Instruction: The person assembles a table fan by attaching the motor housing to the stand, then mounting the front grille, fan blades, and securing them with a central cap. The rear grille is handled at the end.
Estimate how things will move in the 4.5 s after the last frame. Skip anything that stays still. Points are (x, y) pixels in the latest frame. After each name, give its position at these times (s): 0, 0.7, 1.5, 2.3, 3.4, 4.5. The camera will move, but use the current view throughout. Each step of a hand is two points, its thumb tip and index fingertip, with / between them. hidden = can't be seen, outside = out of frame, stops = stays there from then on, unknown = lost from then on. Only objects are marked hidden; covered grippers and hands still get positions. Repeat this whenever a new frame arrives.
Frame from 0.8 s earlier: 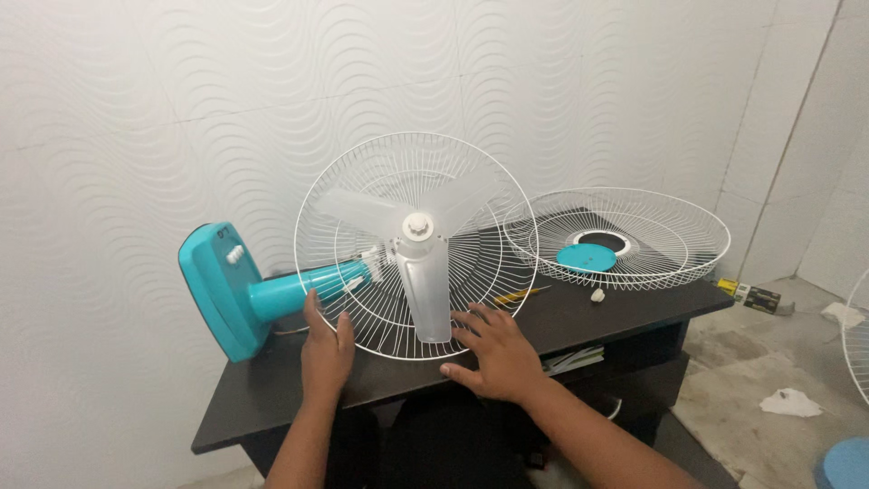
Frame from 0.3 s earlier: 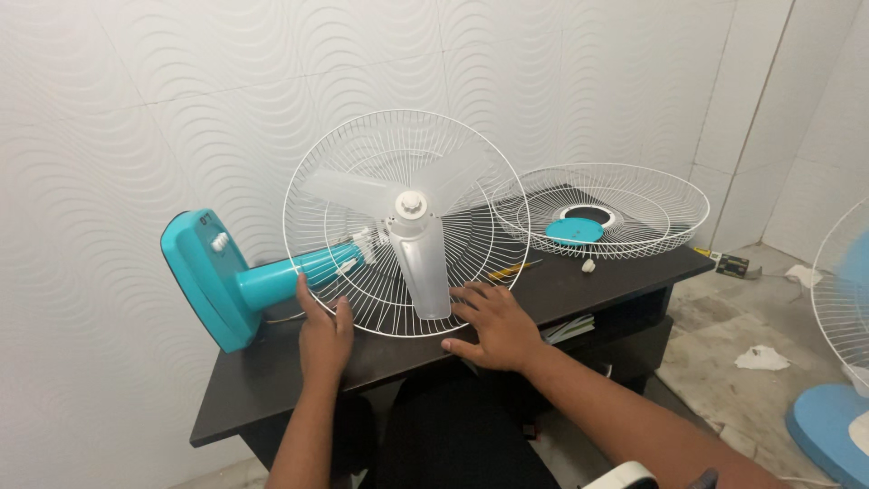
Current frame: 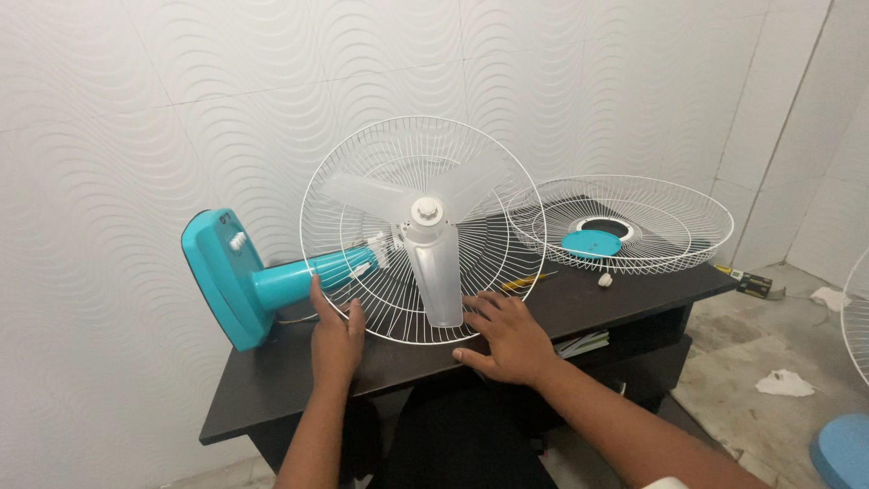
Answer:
round teal grille cap: (591, 243) (591, 243) (585, 249) (602, 251) (602, 251) (608, 213)
left hand: (355, 304)/(310, 277) (353, 305)/(309, 279) (354, 310)/(309, 281) (350, 315)/(293, 294) (433, 432)/(442, 443) (428, 437)/(425, 460)
right hand: (458, 355)/(464, 317) (538, 243)/(539, 237) (597, 249)/(593, 250) (602, 230)/(598, 225) (604, 221)/(609, 210) (619, 215)/(610, 223)

